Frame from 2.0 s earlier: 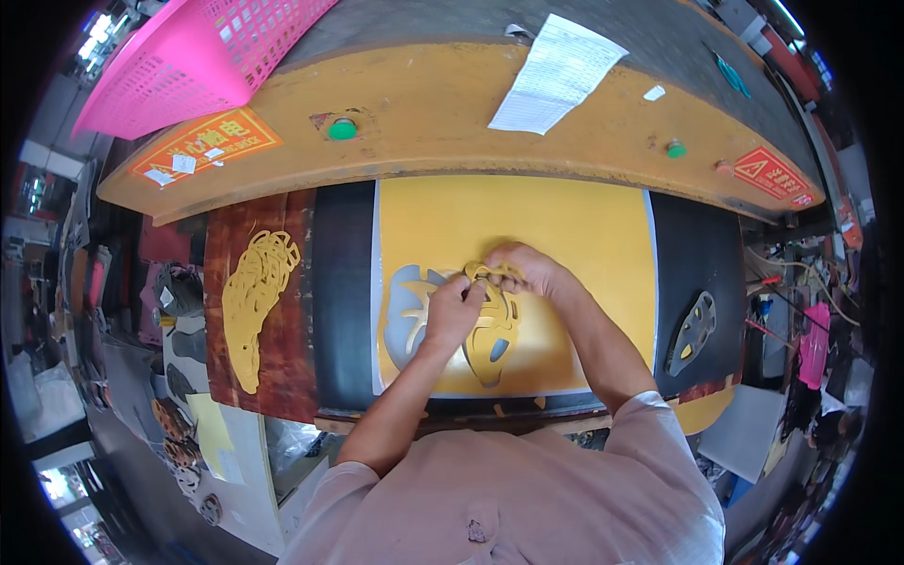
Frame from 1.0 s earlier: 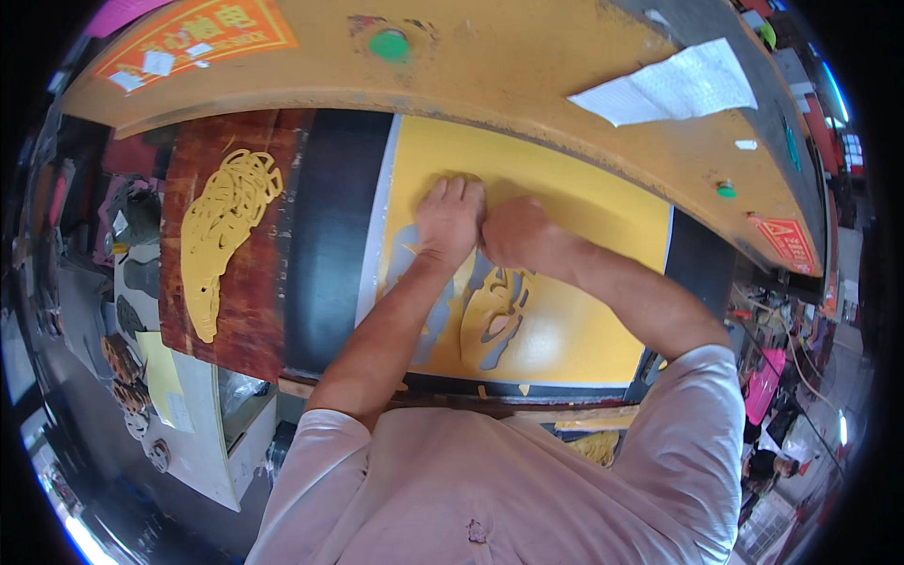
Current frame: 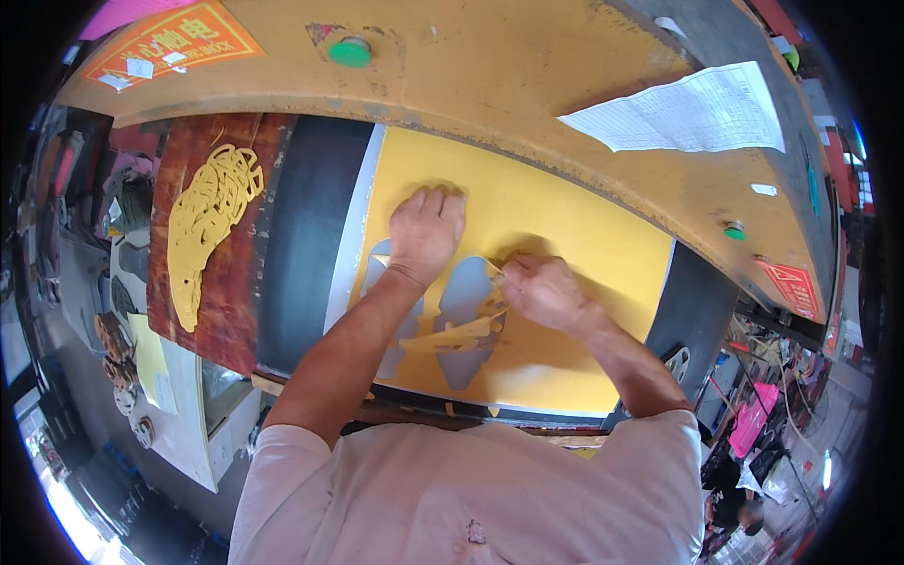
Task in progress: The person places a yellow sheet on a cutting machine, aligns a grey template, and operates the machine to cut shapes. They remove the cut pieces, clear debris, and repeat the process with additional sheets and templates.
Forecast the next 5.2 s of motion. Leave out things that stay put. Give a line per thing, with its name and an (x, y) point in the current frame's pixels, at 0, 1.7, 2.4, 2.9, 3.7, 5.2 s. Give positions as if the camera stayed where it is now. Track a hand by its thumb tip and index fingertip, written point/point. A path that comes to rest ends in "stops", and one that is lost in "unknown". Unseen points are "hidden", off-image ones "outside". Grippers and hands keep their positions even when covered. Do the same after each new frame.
yellow perforated shoe upper piece: (473, 322) (462, 318) (461, 313) (472, 311) (466, 317) (499, 331)
left hand: (454, 207)/(457, 199) (478, 209)/(472, 205) (478, 208)/(473, 207) (483, 205)/(478, 205) (485, 204)/(476, 204) (478, 334)/(503, 310)
right hand: (500, 280)/(509, 275) (490, 276)/(507, 275) (493, 261)/(498, 261) (500, 261)/(506, 259) (497, 255)/(505, 262) (520, 352)/(534, 313)

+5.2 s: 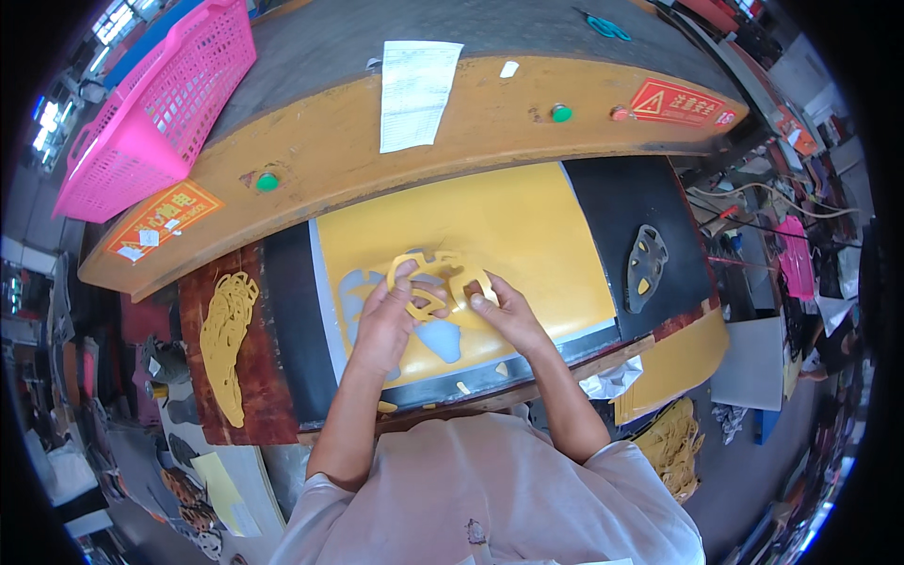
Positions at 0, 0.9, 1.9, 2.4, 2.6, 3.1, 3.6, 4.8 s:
yellow perforated shoe upper piece: (438, 285) (463, 313) (438, 295) (441, 316) (412, 325) (259, 300) hidden hidden
left hand: (405, 279)/(422, 263) (444, 324)/(448, 318) (435, 325)/(440, 319) (413, 320)/(426, 317) (380, 323)/(397, 321) (229, 300)/(230, 293) (356, 323)/(346, 300) (627, 199)/(627, 192)
right hand: (470, 296)/(472, 270) (491, 323)/(495, 305) (442, 338)/(443, 326) (468, 305)/(469, 303) (504, 298)/(502, 298) (520, 290)/(518, 285) (510, 296)/(507, 292) (711, 259)/(704, 257)

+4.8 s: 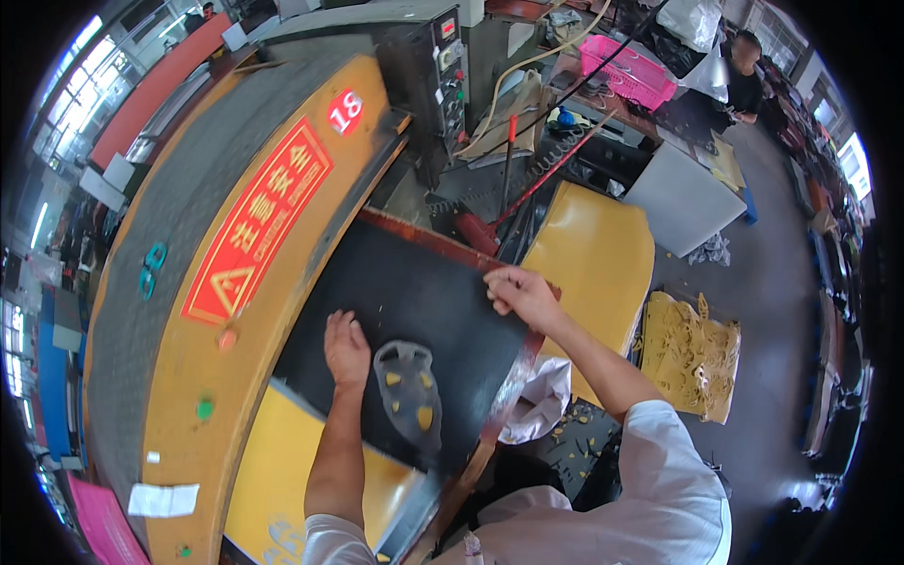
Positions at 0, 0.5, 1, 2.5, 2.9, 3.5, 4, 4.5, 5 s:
grey metal cutting die: (410, 395) (410, 395) (410, 395) (410, 395) (410, 395) (410, 390) (412, 365) (342, 500) (298, 513)
sliding press table with black mat: (332, 473) (332, 473) (332, 473) (332, 473) (332, 473) (332, 473) (332, 473) (332, 473) (351, 488)
left hand: (356, 327)/(353, 317) (366, 333)/(366, 325) (364, 335)/(365, 326) (364, 338)/(366, 327) (365, 336)/(369, 322) (361, 324)/(363, 312) (379, 549)/(375, 544) (427, 523)/(416, 508) outside
right hand: (493, 282)/(486, 282) (463, 81)/(462, 80) (451, 56)/(452, 56) (451, 56)/(452, 56) (455, 60)/(454, 61) (429, 390)/(425, 353) (409, 380)/(417, 338) (350, 483)/(344, 443) (327, 523)/(307, 501)

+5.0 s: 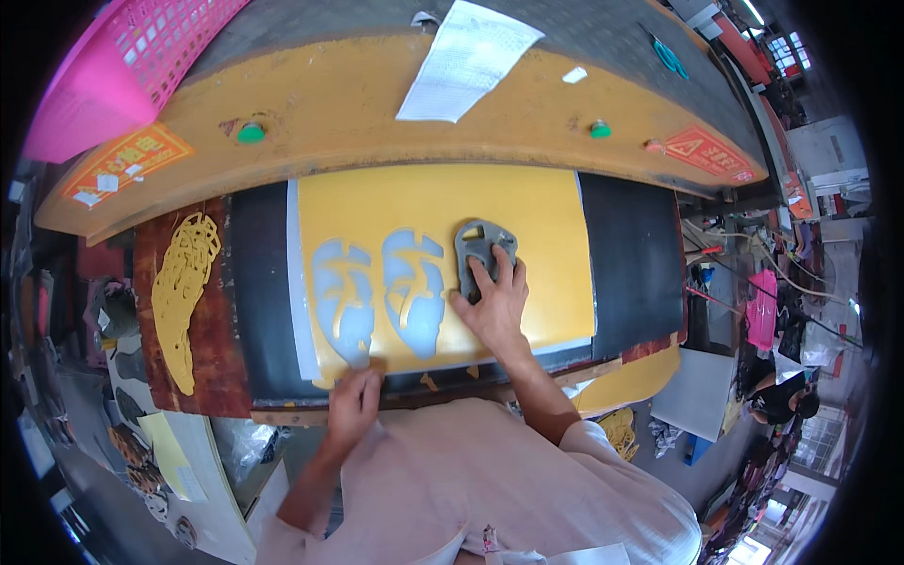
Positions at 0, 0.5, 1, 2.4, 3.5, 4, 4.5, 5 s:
grey metal cutting die: (483, 264) (483, 185) (483, 185) (483, 185) (483, 185) (487, 269) (573, 301) (627, 292)
sliding press table with black mat: (424, 282) (428, 218) (430, 216) (436, 210) (422, 237) (432, 273) stops
left hand: (379, 378)/(381, 375) (367, 289)/(364, 298) (370, 231)/(364, 243) (384, 200)/(378, 205) (406, 264)/(402, 274) (465, 319)/(455, 329) (474, 340)/(468, 339) (478, 261)/(479, 266)
right hand: (459, 295)/(476, 261) (537, 236)/(543, 222) (574, 177)/(564, 176) (576, 161)/(566, 173) (539, 246)/(543, 241) (469, 296)/(479, 253) (595, 300)/(572, 258) (609, 292)/(628, 271)

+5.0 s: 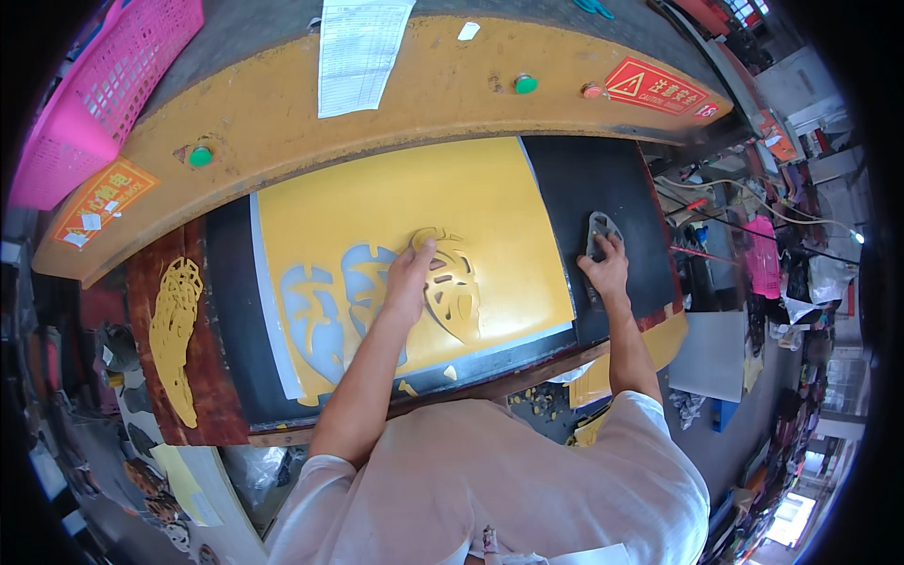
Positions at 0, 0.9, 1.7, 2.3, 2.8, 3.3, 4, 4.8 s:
yellow perforated shoe upper piece: (449, 282) (445, 282) (450, 290) (451, 306) (450, 277) (446, 274) (429, 250) (427, 270)
left hand: (434, 243)/(439, 250) (453, 222)/(448, 234) (461, 248)/(442, 254) (443, 276)/(441, 270) (370, 206)/(387, 211) (363, 282)/(359, 249) (387, 242)/(370, 222) (359, 249)/(368, 249)
right hand: (585, 256)/(602, 233) (468, 227)/(469, 205) (474, 221)/(472, 197) (474, 217)/(474, 193) (477, 200)/(472, 186) (446, 283)/(438, 269) (406, 219)/(403, 229) (411, 254)/(403, 266)

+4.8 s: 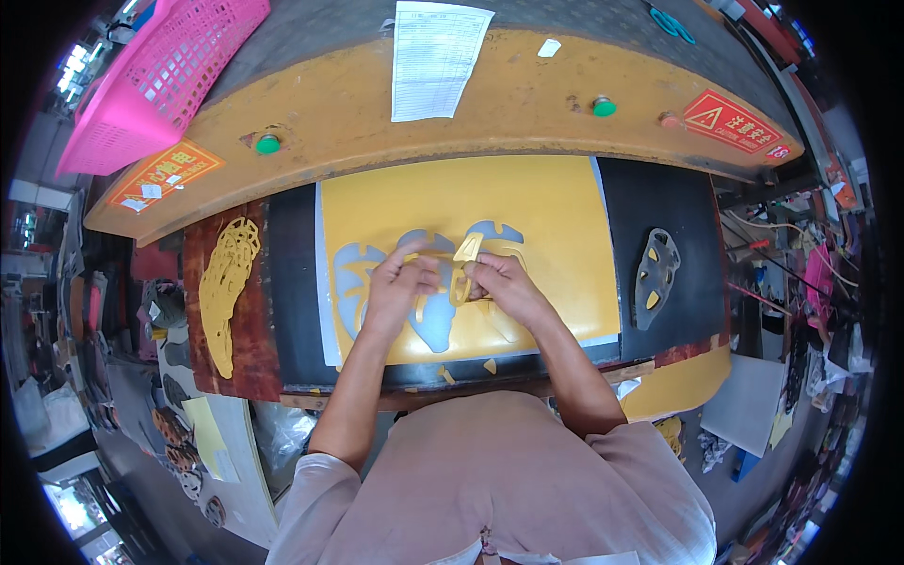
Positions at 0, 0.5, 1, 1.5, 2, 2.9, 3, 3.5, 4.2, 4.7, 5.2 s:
yellow perforated shoe upper piece: (483, 280) (482, 285) (475, 274) (496, 274) (496, 274) (492, 278) (494, 276) (498, 271) (497, 286) (484, 290) (391, 326)
small yellow offcut: hidden hidden hidden (510, 295) (553, 233) hidden hidden hidden hidden hidden hidden
left hand: (418, 249)/(428, 250) (455, 267)/(462, 270) (411, 242)/(421, 242) (448, 268)/(450, 268) (478, 305)/(468, 293) (468, 292)/(463, 279) (467, 291)/(463, 278) (522, 321)/(516, 317) (518, 312)/(520, 306) (497, 324)/(505, 332) (403, 341)/(413, 331)
right hand: (469, 262)/(460, 272) (471, 277)/(469, 260) (538, 277)/(535, 264) (511, 312)/(508, 294) (563, 234)/(553, 227) (504, 327)/(510, 318) (492, 326)/(501, 325) (514, 300)/(512, 309) (543, 281)/(540, 281) (542, 278)/(540, 277) (544, 272)/(542, 274)

